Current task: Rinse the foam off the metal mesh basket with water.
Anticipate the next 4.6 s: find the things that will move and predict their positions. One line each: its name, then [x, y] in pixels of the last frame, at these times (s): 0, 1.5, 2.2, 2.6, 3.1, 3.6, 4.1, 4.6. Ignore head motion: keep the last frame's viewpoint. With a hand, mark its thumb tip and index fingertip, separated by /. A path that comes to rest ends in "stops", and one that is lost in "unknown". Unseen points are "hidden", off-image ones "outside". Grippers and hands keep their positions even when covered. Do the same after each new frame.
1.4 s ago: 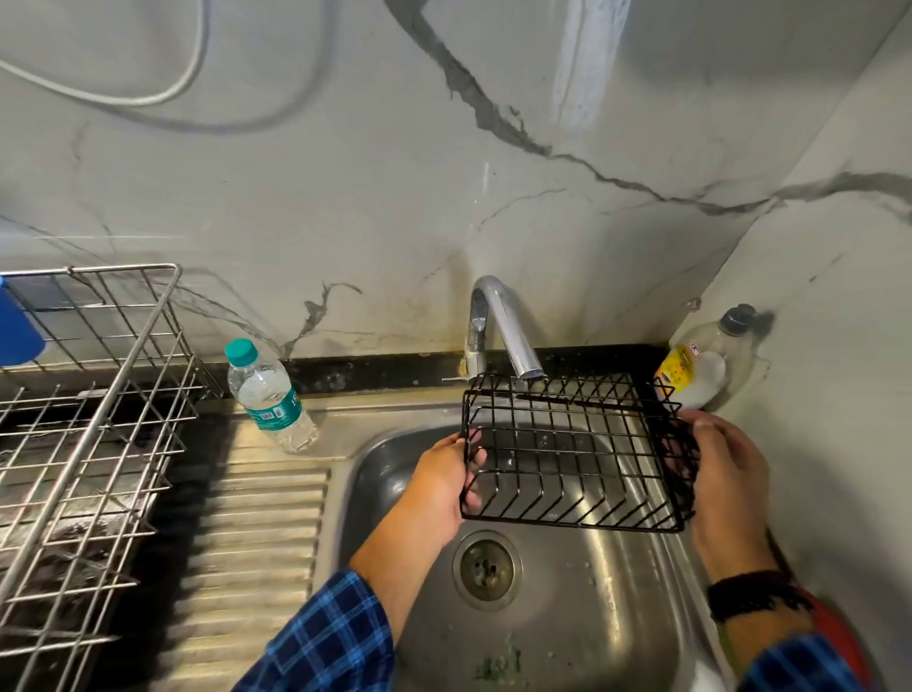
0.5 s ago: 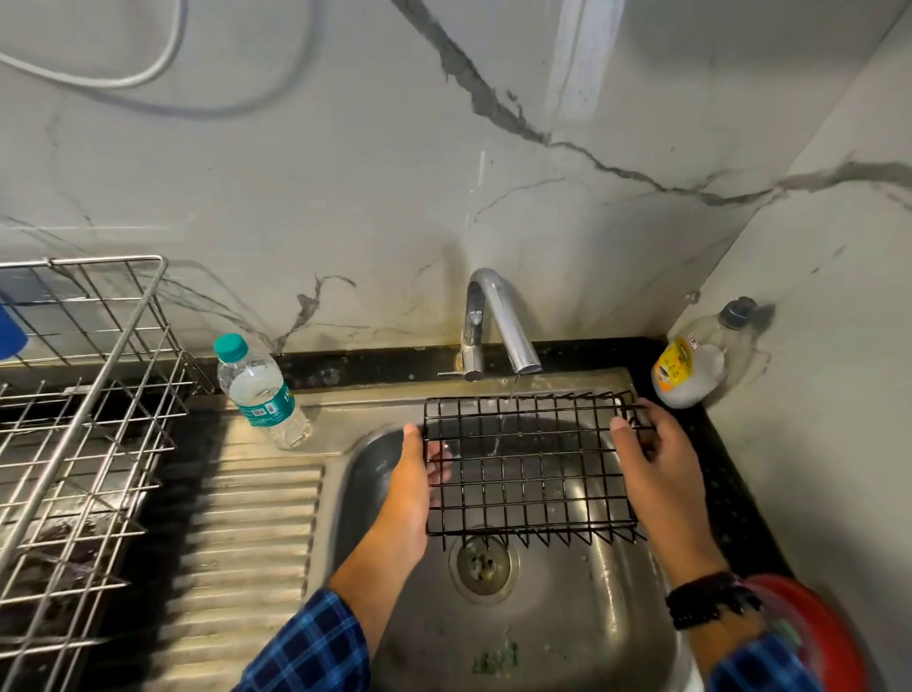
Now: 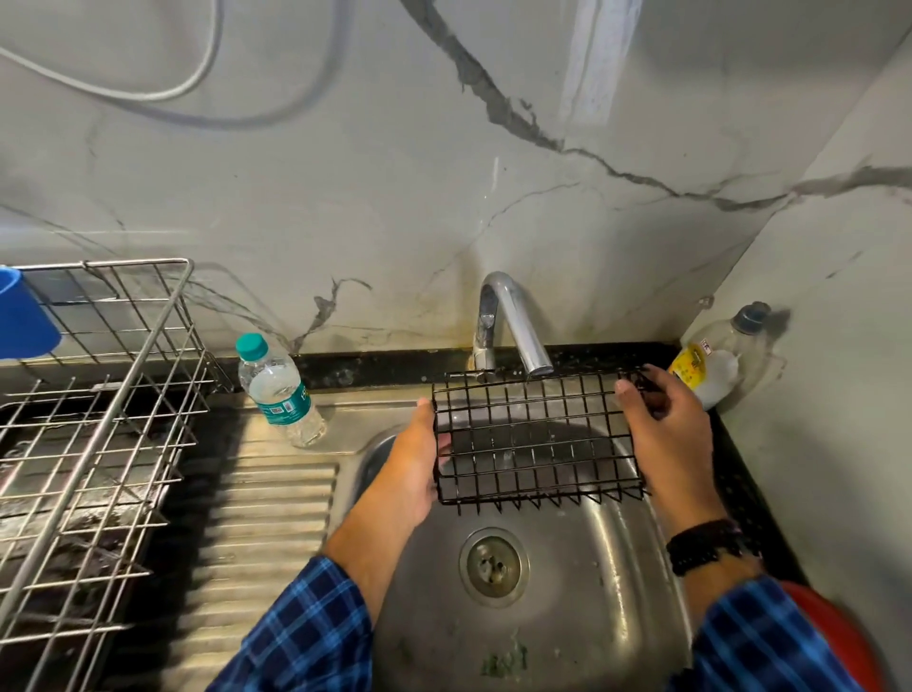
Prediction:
black wire mesh basket: [539, 439] [484, 443] [496, 442] [522, 439] [490, 430] [510, 417] [504, 419] [531, 410]
left hand: [426, 399]/[453, 418] [416, 467]/[384, 384] [403, 409]/[409, 439] [403, 405]/[407, 446] [411, 397]/[410, 438] [426, 400]/[440, 429] [433, 392]/[437, 416] [407, 357]/[422, 355]
right hand: [623, 381]/[646, 362] [592, 420]/[575, 424] [566, 403]/[638, 378] [425, 461]/[440, 391] [550, 367]/[551, 400] [556, 443]/[567, 383] [580, 407]/[576, 414] [635, 357]/[610, 387]

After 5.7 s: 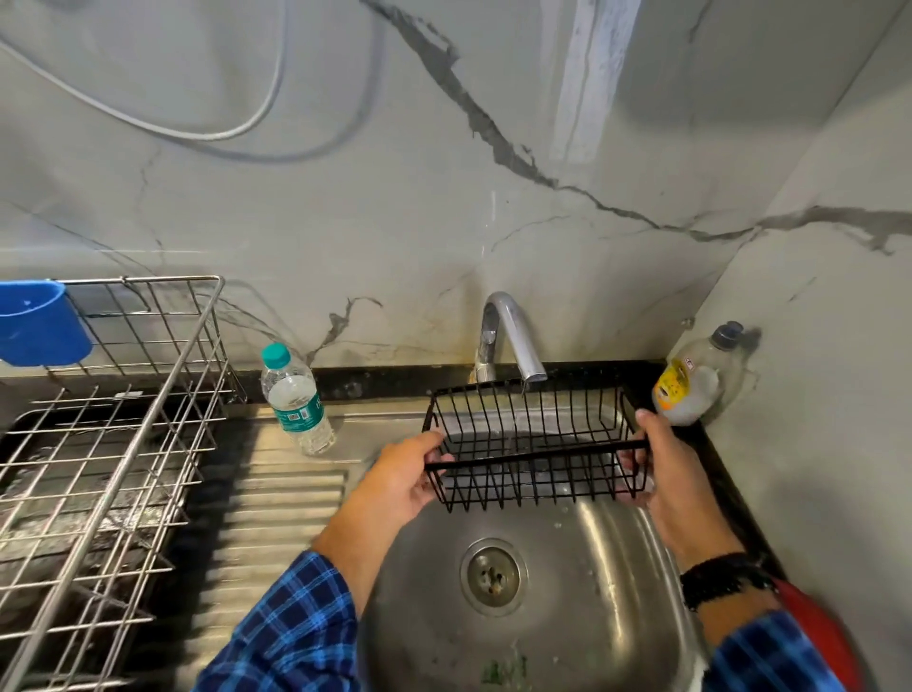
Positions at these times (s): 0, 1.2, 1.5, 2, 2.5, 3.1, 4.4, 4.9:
black wire mesh basket: [537, 445] [525, 479] [503, 452] [523, 436] [522, 412] [530, 438] [535, 430] [524, 418]
left hand: [444, 435]/[446, 441] [433, 487]/[457, 477] [420, 496]/[431, 460] [435, 480]/[439, 447] [452, 473]/[455, 437] [461, 502]/[462, 458] [459, 477]/[460, 445] [440, 470]/[439, 438]
right hand: [637, 412]/[622, 435] [521, 419]/[490, 385] [586, 408]/[576, 395] [584, 477]/[578, 467] [502, 449]/[528, 482] [538, 420]/[546, 440] [539, 464]/[550, 469] [547, 483]/[541, 437]

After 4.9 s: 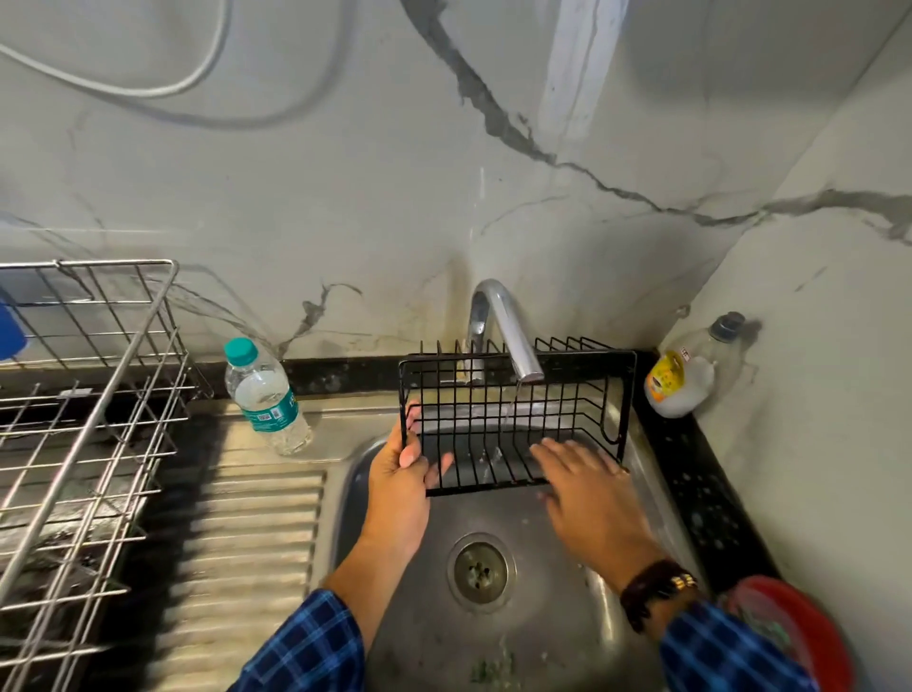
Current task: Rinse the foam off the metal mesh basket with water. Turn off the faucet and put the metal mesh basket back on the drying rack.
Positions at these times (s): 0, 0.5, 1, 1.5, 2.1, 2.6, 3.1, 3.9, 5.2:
black wire mesh basket: [516, 417] [523, 459] [520, 555] [539, 557] [524, 591] [518, 598] [526, 593] [476, 600] outside
chrome faucet handle: [453, 381] [453, 381] [453, 381] [453, 381] [455, 379] [470, 368] [472, 368] [478, 358] [478, 358]
left hand: [427, 474]/[425, 439] [431, 528]/[433, 494] [412, 600]/[422, 581] [473, 570]/[445, 563] [444, 388]/[448, 385] [467, 393]/[476, 369] [476, 407]/[478, 364] [276, 661]/[282, 637] outside
right hand: [540, 485]/[534, 436] [641, 516]/[663, 481] [605, 572]/[593, 576] [636, 564]/[621, 581] [620, 579]/[612, 611] [616, 584]/[606, 608] [622, 588]/[610, 609] [591, 593]/[564, 604] outside/[3, 617]

